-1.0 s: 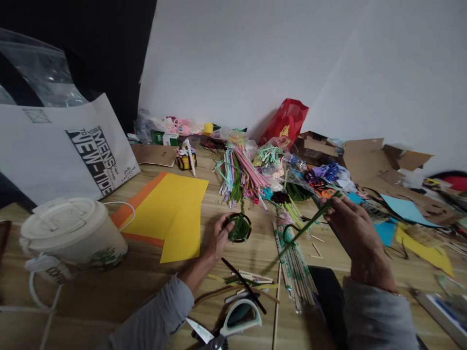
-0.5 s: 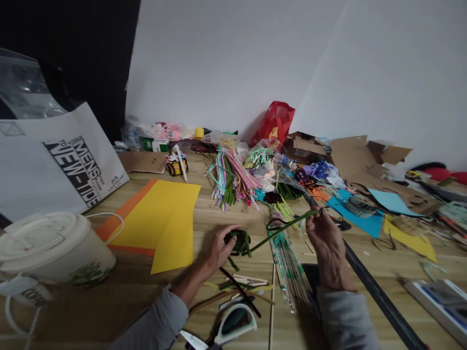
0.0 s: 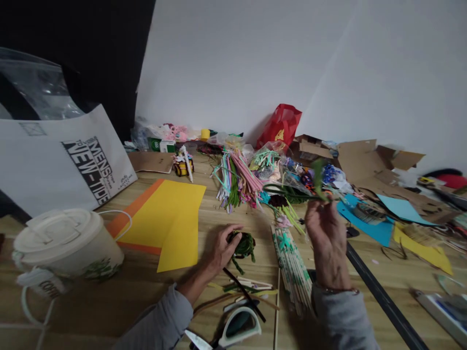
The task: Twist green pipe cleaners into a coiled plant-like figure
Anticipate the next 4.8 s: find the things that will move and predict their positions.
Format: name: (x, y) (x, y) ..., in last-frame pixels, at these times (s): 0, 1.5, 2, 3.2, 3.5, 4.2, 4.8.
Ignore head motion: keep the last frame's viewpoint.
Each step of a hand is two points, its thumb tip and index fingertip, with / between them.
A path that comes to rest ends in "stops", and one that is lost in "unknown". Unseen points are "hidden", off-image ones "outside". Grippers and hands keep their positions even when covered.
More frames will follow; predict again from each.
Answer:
pair of long green pipe cleaners: (317, 185) (239, 226) (245, 226) (247, 225) (250, 224) (252, 222) (258, 223)
right hand: (331, 200)/(333, 199) (276, 225)/(273, 226) (288, 226)/(284, 224) (288, 229)/(286, 227) (294, 228)/(292, 227) (300, 225)/(295, 224) (299, 225)/(290, 220)

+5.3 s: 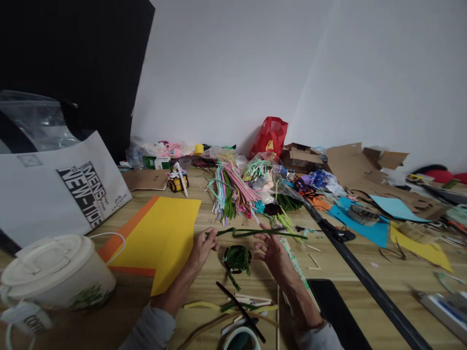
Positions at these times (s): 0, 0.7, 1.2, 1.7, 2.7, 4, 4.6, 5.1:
pair of long green pipe cleaners: (259, 231) (261, 233) (265, 237) (269, 239) (254, 239) (250, 238) (244, 240) (242, 241)
left hand: (220, 229)/(216, 240) (236, 241)/(234, 256) (236, 242)/(233, 256) (234, 239)/(231, 249) (219, 231)/(214, 244) (218, 235)/(216, 228) (227, 235)/(236, 232) (221, 229)/(231, 233)
right hand: (270, 246)/(262, 228) (257, 238)/(255, 226) (265, 235)/(257, 234) unknown

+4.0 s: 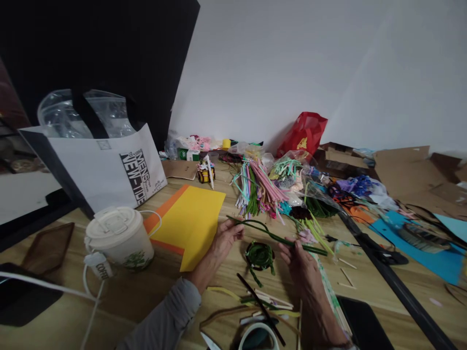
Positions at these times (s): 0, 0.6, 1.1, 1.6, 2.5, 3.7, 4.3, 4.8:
left hand: (243, 227)/(241, 221) (253, 230)/(262, 228) (248, 223)/(257, 229) (240, 217)/(243, 227) (233, 213)/(243, 219) (232, 214)/(242, 217) (232, 216)/(235, 220) (230, 216)/(228, 224)
right hand: (295, 244)/(291, 241) (287, 244)/(281, 242) (284, 245)/(277, 244) (287, 245)/(277, 249) (292, 245)/(285, 247) (302, 241)/(293, 237) (301, 241)/(294, 238) (299, 242)/(291, 239)

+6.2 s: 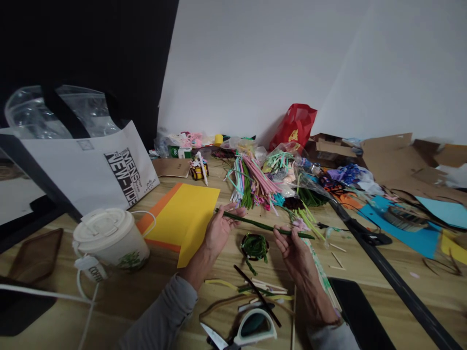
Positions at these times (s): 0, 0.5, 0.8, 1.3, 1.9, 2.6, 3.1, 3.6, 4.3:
pair of long green pipe cleaners: (264, 226) (264, 226) (264, 226) (265, 227) (267, 226) (263, 231) (263, 237) (266, 236) (270, 238)
left hand: (224, 206)/(236, 205) (225, 206)/(235, 205) (223, 207)/(233, 208) (223, 217)/(224, 216) (226, 212)/(224, 207) (258, 235)/(262, 234) (255, 238)/(250, 252) (259, 241)/(258, 252) (258, 245)/(261, 258)
right hand: (292, 230)/(287, 228) (292, 230)/(288, 227) (292, 230)/(286, 228) (290, 231)/(282, 229) (291, 230)/(280, 228) (289, 232)/(275, 230) (283, 236)/(268, 235) (293, 231)/(279, 230) (299, 228)/(290, 228)

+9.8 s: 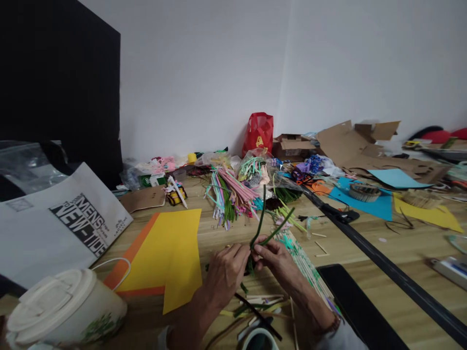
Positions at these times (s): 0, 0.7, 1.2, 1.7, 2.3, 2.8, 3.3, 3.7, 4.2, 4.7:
left hand: (246, 256)/(251, 258) (252, 256)/(254, 267) (246, 256)/(251, 261) (248, 253)/(251, 265) (247, 255)/(250, 261) (246, 256)/(248, 262) (250, 257)/(254, 270) (243, 255)/(247, 256) (247, 257)/(248, 261) (246, 255)/(248, 261)
right hand: (255, 249)/(253, 247) (255, 255)/(250, 256) (254, 249)/(253, 256) (254, 252)/(251, 254) (252, 253)/(251, 257) (252, 250)/(251, 258) (255, 258)/(250, 256) (254, 250)/(251, 257) stops

